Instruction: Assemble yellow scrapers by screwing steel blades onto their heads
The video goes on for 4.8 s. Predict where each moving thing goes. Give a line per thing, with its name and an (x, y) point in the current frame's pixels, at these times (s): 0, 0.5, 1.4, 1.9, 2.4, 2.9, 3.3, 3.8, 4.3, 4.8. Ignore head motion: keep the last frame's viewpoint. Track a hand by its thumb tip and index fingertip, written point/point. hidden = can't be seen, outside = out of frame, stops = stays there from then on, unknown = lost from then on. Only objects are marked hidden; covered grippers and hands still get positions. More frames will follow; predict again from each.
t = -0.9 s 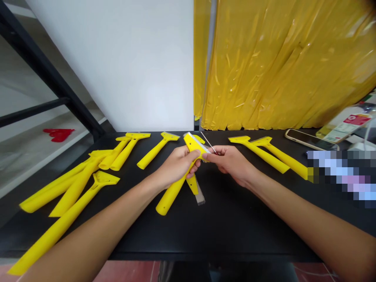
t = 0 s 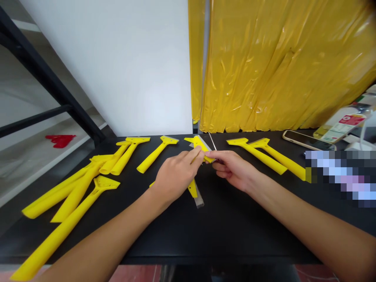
yellow scraper with steel blade: (189, 161) (188, 160) (170, 157) (169, 159) (170, 160) (170, 160) (175, 165) (185, 171) stops
small screwdriver with dark red handle: (216, 151) (216, 151) (229, 142) (228, 140) (218, 146) (215, 150) (223, 139) (228, 134) (228, 135) (229, 137)
left hand: (194, 164)/(204, 155) (193, 162)/(200, 156) (184, 139)/(173, 139) (184, 140)/(173, 140) (184, 141)/(175, 141) (185, 141)/(175, 141) (191, 147)/(183, 146) (201, 153)/(201, 156) stops
right hand: (205, 157)/(209, 157) (204, 157)/(207, 157) (228, 134)/(230, 141) (224, 134)/(228, 137) (216, 142)/(217, 147) (212, 148)/(213, 153) (227, 132)/(224, 136) (236, 128)/(232, 132) stops

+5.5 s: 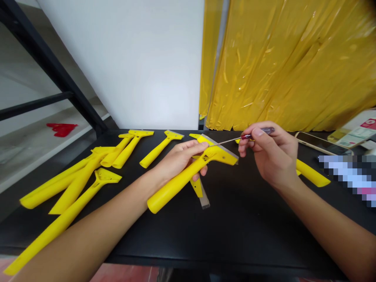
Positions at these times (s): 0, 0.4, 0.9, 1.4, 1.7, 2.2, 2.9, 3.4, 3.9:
small screwdriver with dark red handle: (244, 136) (246, 135) (246, 133) (243, 133) (243, 131) (242, 136) (240, 140) (242, 148) (236, 143)
left hand: (210, 144)/(209, 151) (211, 146)/(209, 152) (210, 146)/(209, 151) (210, 147)/(207, 151) (209, 148)/(206, 153) (212, 152)/(204, 154) (211, 153)/(203, 153) (213, 153)/(202, 153) (210, 150)/(200, 151)
right hand: (253, 131)/(247, 135) (259, 128)/(253, 132) (258, 127)/(253, 131) (252, 125)/(245, 131) (252, 123)/(246, 131) (253, 130)/(245, 134) (250, 136)/(244, 137) (233, 149)/(241, 149) (234, 146)/(238, 143)

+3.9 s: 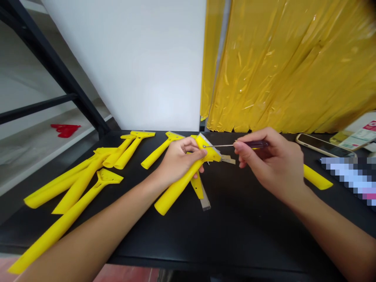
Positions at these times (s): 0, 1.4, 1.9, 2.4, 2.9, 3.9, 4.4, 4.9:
yellow scraper with steel blade: (188, 175) (185, 172) (184, 170) (185, 164) (186, 162) stops
small screwdriver with dark red handle: (237, 145) (229, 150) (231, 151) (227, 155) (228, 153) (231, 153) (230, 151) (233, 152)
left hand: (211, 151)/(202, 152) (204, 148)/(197, 148) (203, 150)/(197, 151) (200, 147)/(198, 148) (201, 147)/(200, 145) (202, 147)/(202, 142) (202, 149)/(202, 140) (203, 150)/(202, 142)
right hand: (235, 147)/(240, 145) (225, 152)/(234, 157) (229, 148)/(238, 160) (222, 154)/(226, 165) (225, 154)/(225, 160) (227, 153)/(230, 157) (227, 154)/(230, 156) (229, 154)/(241, 157)

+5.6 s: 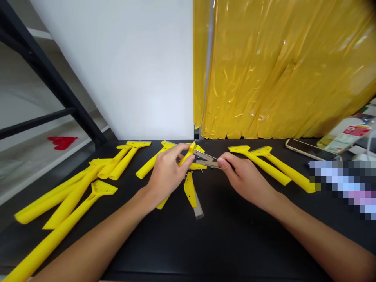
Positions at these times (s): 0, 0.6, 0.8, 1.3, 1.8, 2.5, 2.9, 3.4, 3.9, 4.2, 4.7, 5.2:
yellow scraper with steel blade: (178, 169) (181, 162) (182, 161) (180, 161) (170, 156) (167, 157) (165, 158) (167, 156) (184, 172) (185, 172) stops
small screwdriver with dark red handle: (220, 160) (220, 160) (219, 161) (221, 159) (212, 168) (203, 177) (201, 174) (215, 159) (233, 162) (231, 168) (229, 169) (237, 160)
left hand: (194, 157)/(192, 150) (195, 157)/(197, 141) (195, 158)/(200, 144) (194, 157)/(197, 141) (178, 142)/(177, 135) (180, 142)/(177, 141) (183, 143)/(179, 146) (179, 146)/(181, 154) (195, 174)/(206, 161) (198, 176)/(205, 168) (200, 178)/(205, 171) (201, 176)/(207, 169)
right hand: (217, 162)/(221, 170) (219, 159)/(222, 172) (216, 164)/(219, 172) (220, 162)/(226, 174) (213, 165)/(222, 174) (193, 174)/(191, 177) (192, 175)/(190, 176) (197, 161)/(198, 165) (212, 161)/(212, 159) (214, 164)/(212, 165) (213, 166)/(213, 169) (213, 165)/(217, 155)

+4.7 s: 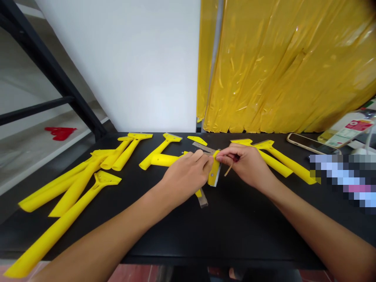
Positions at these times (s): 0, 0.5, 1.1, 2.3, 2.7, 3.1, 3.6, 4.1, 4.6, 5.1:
yellow scraper with steel blade: (189, 163) (191, 162) (191, 162) (171, 151) (171, 154) (171, 155) (170, 155) (171, 156) (183, 171) (185, 171)
small screwdriver with dark red handle: (233, 161) (241, 152) (241, 151) (232, 144) (225, 155) (218, 157) (215, 158) (222, 151) (247, 140) (240, 147)
left hand: (204, 168)/(209, 162) (205, 167)/(211, 161) (205, 168)/(214, 160) (186, 132)/(179, 142) (186, 135)/(180, 140) (183, 135)/(179, 139) (182, 134)/(177, 138) (184, 137)/(180, 140) (198, 149)/(197, 152) (200, 149)/(198, 154)
right hand: (217, 157)/(217, 161) (217, 156)/(220, 147) (219, 159)/(227, 165) (235, 138)/(231, 149) (219, 155)/(224, 156) (215, 156)/(215, 159) (213, 156)/(213, 159) (224, 147)/(223, 149) (257, 124)/(251, 137) (236, 139)/(239, 151)

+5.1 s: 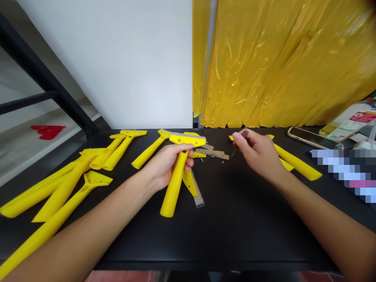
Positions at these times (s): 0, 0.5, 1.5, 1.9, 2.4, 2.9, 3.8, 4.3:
yellow scraper with steel blade: (179, 170) (179, 169) (186, 182) (186, 182) (184, 181) (180, 177) stops
left hand: (195, 146)/(193, 152) (195, 146)/(194, 152) (207, 158)/(203, 164) (207, 159)/(205, 162) (209, 155)/(203, 162) (202, 151)/(194, 161) stops
right hand: (234, 135)/(238, 148) (235, 133)/(239, 145) (254, 129)/(245, 137) (252, 130)/(242, 139) (239, 141)/(238, 142) (235, 148)/(235, 144) (237, 150)/(237, 146) (236, 152)/(237, 147)

